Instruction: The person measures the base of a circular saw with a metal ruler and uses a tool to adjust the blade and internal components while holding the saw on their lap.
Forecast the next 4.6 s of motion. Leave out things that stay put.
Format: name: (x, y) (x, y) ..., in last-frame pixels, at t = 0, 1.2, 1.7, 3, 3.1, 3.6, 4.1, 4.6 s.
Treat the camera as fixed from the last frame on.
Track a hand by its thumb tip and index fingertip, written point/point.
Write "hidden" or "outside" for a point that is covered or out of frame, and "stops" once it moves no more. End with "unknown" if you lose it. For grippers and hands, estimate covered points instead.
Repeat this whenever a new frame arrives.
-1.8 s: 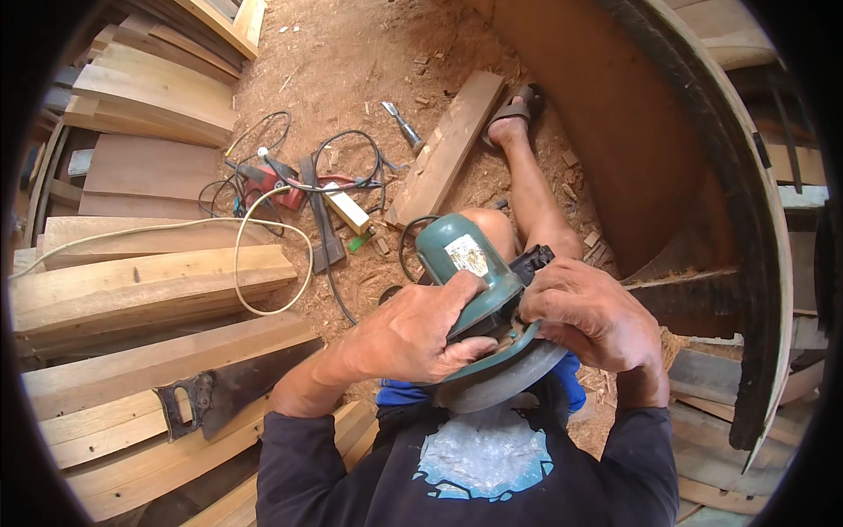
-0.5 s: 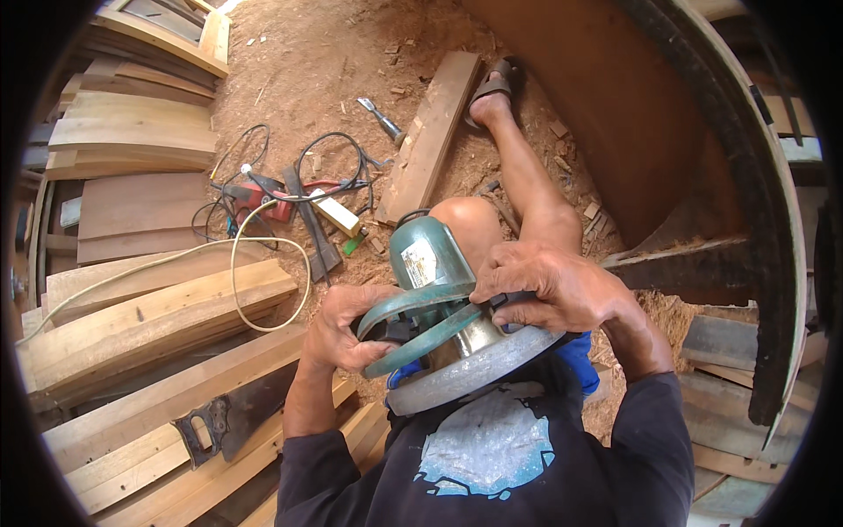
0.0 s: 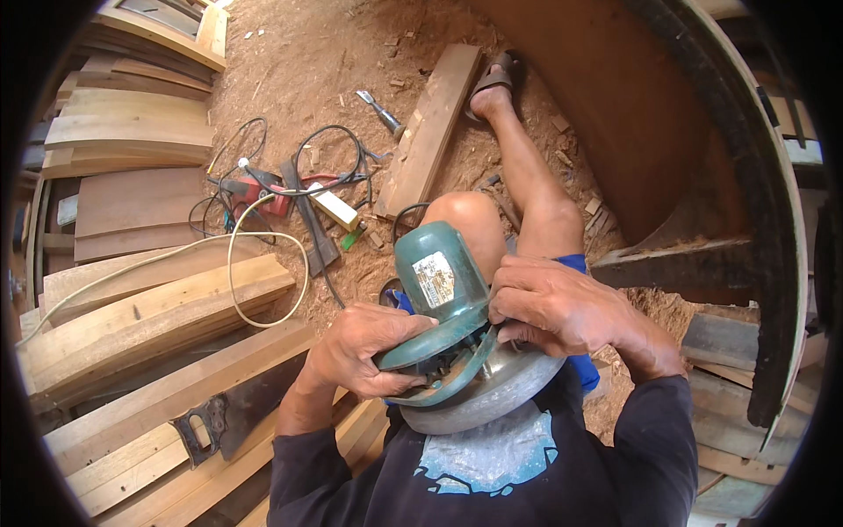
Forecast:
teal circular saw: (458, 337) (491, 299) (549, 258) (582, 264) (584, 265) (540, 259) (517, 268) (517, 275)
left hand: (423, 376)/(435, 325) (420, 300)/(399, 289) (509, 236)/(500, 222) (563, 239)/(544, 224) (563, 240)/(543, 225) (497, 266)/(476, 248) (455, 305)/(447, 285) (466, 301)/(444, 279)
right hand: (504, 341)/(503, 320) (550, 279)/(554, 260) (616, 230)/(612, 227) (632, 222)/(621, 207) (633, 224)/(621, 207) (614, 243)/(605, 218) (584, 265)/(581, 246) (572, 287)/(578, 248)

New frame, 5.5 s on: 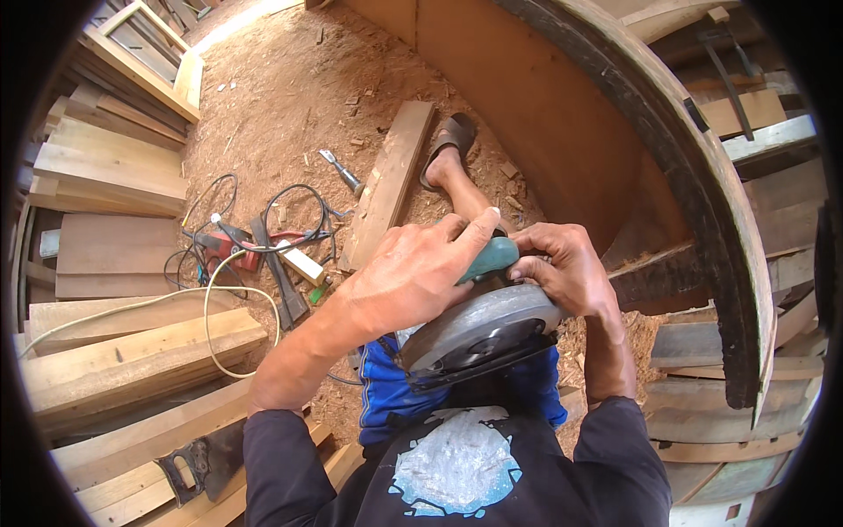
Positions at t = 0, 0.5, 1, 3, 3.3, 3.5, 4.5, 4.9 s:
teal circular saw: (481, 303) (479, 297) (480, 300) (468, 230) (470, 225) (474, 230) (474, 288) (474, 289)
left hand: (464, 289)/(487, 215) (475, 292)/(481, 209) (468, 294)/(479, 228) (456, 162)/(468, 179) (451, 157)/(463, 173) (450, 164)/(462, 180) (452, 290)/(455, 244) (449, 296)/(453, 240)
right hand: (511, 276)/(507, 253) (506, 274)/(513, 241) (498, 295)/(488, 240) (467, 228)/(484, 195) (470, 214)/(487, 198) (478, 227)/(495, 210) (507, 256)/(490, 221) (516, 257)/(504, 233)

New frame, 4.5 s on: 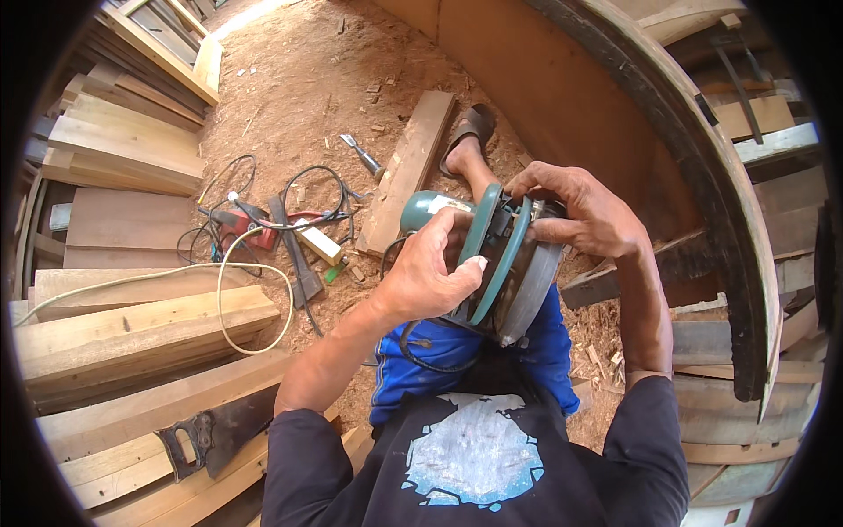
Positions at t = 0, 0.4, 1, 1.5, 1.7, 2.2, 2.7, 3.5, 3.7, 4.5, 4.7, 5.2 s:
teal circular saw: (498, 261) (497, 262) (497, 273) (490, 274) (489, 271) (489, 268) (472, 265) (472, 263) (472, 260) (474, 273) (484, 268) (482, 262)
left hand: (476, 262)/(480, 219) (473, 268)/(478, 216) (485, 321)/(485, 264) (480, 328)/(479, 268) (483, 325)/(481, 265) (477, 294)/(473, 250) (421, 241)/(431, 220) (442, 273)/(419, 202) (442, 265)/(420, 196) (435, 302)/(425, 213) (434, 322)/(417, 251) (455, 299)/(435, 253)
right hand: (531, 230)/(516, 196) (539, 233)/(528, 209) (541, 263)/(523, 246) (527, 278)/(519, 245) (525, 276)/(519, 242) (518, 260)/(515, 233) (498, 246)/(494, 221) (479, 255)/(453, 220) (480, 255)/(458, 222) (482, 268)/(471, 219) (496, 281)/(473, 220) (497, 259)/(468, 188)

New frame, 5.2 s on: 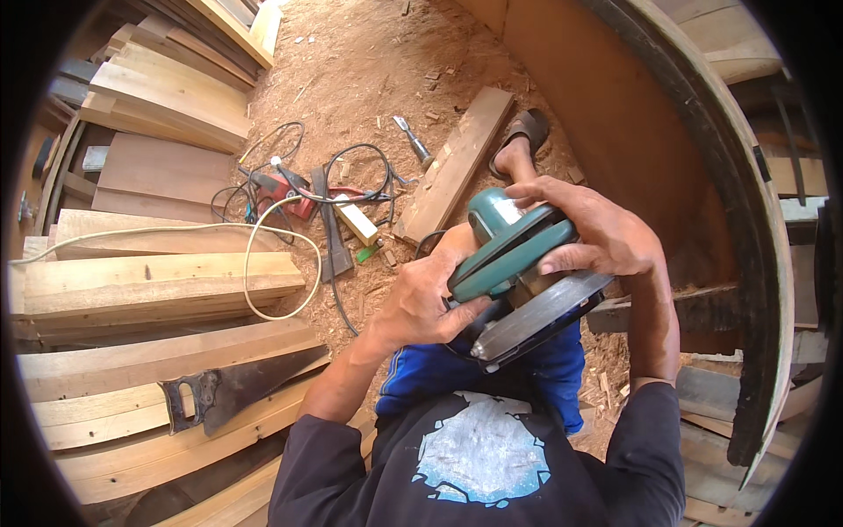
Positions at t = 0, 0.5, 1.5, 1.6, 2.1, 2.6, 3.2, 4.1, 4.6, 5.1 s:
teal circular saw: (519, 274) (514, 277) (517, 268) (520, 269) (514, 284) (518, 274) (464, 287) (472, 277) (503, 279) (541, 267)
left hand: (485, 305)/(474, 255) (477, 271)/(470, 221) (488, 248)/(510, 206) (488, 246)/(511, 201) (504, 270)/(526, 212) (498, 256)/(518, 206) (415, 293)/(424, 244) (446, 269)/(466, 212) (439, 283)/(436, 255) (499, 235)/(499, 242)
right hand: (535, 274)/(519, 196) (534, 262)/(531, 204) (553, 258)/(537, 197) (550, 260)/(543, 204) (550, 288)/(562, 266) (545, 283)/(562, 270) (493, 313)/(484, 261) (493, 293)/(494, 251) (560, 277)/(547, 219) (624, 223)/(592, 201)

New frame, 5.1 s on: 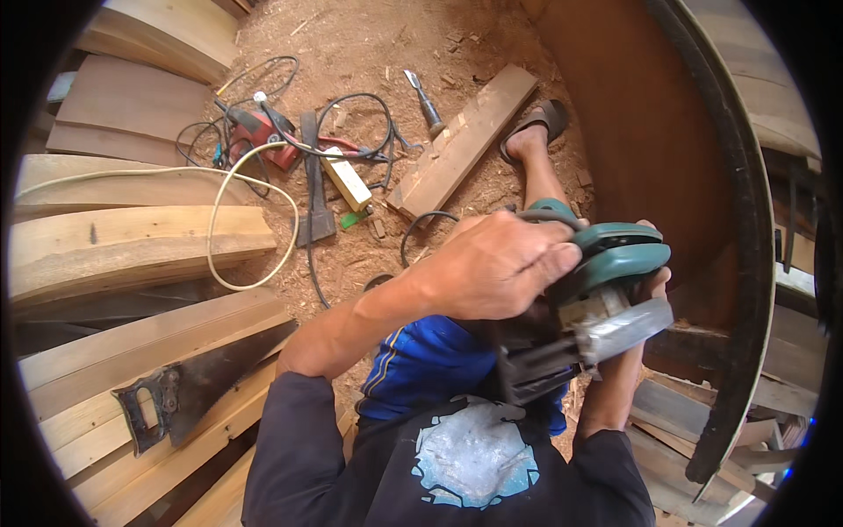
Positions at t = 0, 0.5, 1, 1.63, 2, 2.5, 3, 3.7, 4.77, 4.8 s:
teal circular saw: (586, 290) (596, 283) (583, 279) (576, 281) (577, 284) (567, 289) (555, 305) (565, 299) (556, 297) (556, 296)
left hand: (574, 258)/(556, 258) (587, 276)/(576, 230) (564, 262)/(555, 226) (561, 229)/(570, 236) (562, 233)/(566, 243) (569, 241)/(565, 245) (544, 271)/(539, 267) (519, 314)/(524, 280) (503, 315)/(505, 286) (502, 313)/(504, 284)
right hand: (668, 265)/(633, 228) (666, 270)/(621, 235) (618, 275)/(627, 224) (607, 263)/(621, 219) (614, 272)/(623, 237) (614, 285)/(633, 248) (624, 333)/(625, 300) (634, 313)/(645, 286) (609, 321)/(617, 296) (609, 320)/(616, 295)

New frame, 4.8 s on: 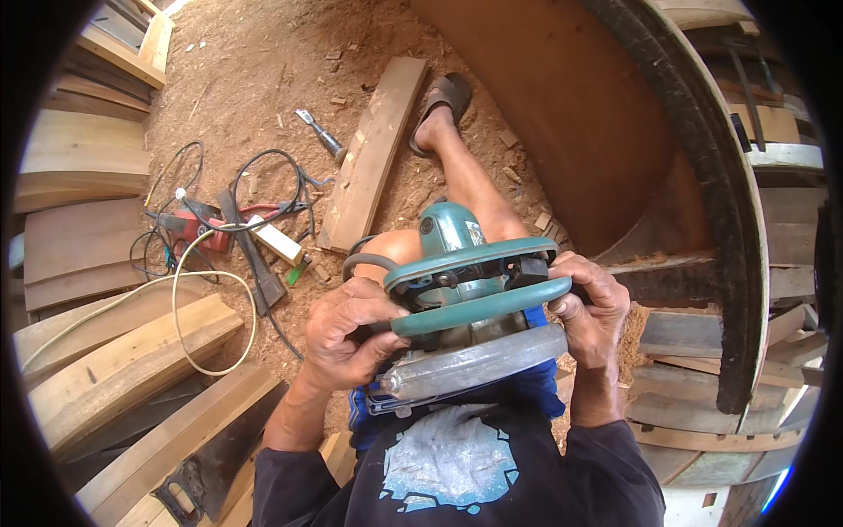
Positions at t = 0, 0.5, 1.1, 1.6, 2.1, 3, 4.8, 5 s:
teal circular saw: (468, 306) (465, 314) (462, 317) (464, 310) (452, 284) (455, 189) (476, 238) (473, 251)
left hand: (414, 342)/(403, 315) (395, 348)/(359, 254) (453, 277)/(481, 255) (466, 256)/(477, 241) (433, 261)/(446, 248) (422, 161)/(427, 162) (489, 248)/(491, 218) (488, 279)/(488, 236)
right hand: (543, 307)/(547, 275) (530, 341)/(536, 304) (526, 333)/(536, 303) (537, 330)/(552, 302) (491, 223)/(478, 194) (487, 226)/(508, 216) (510, 182)/(500, 150) (487, 176)/(486, 163)

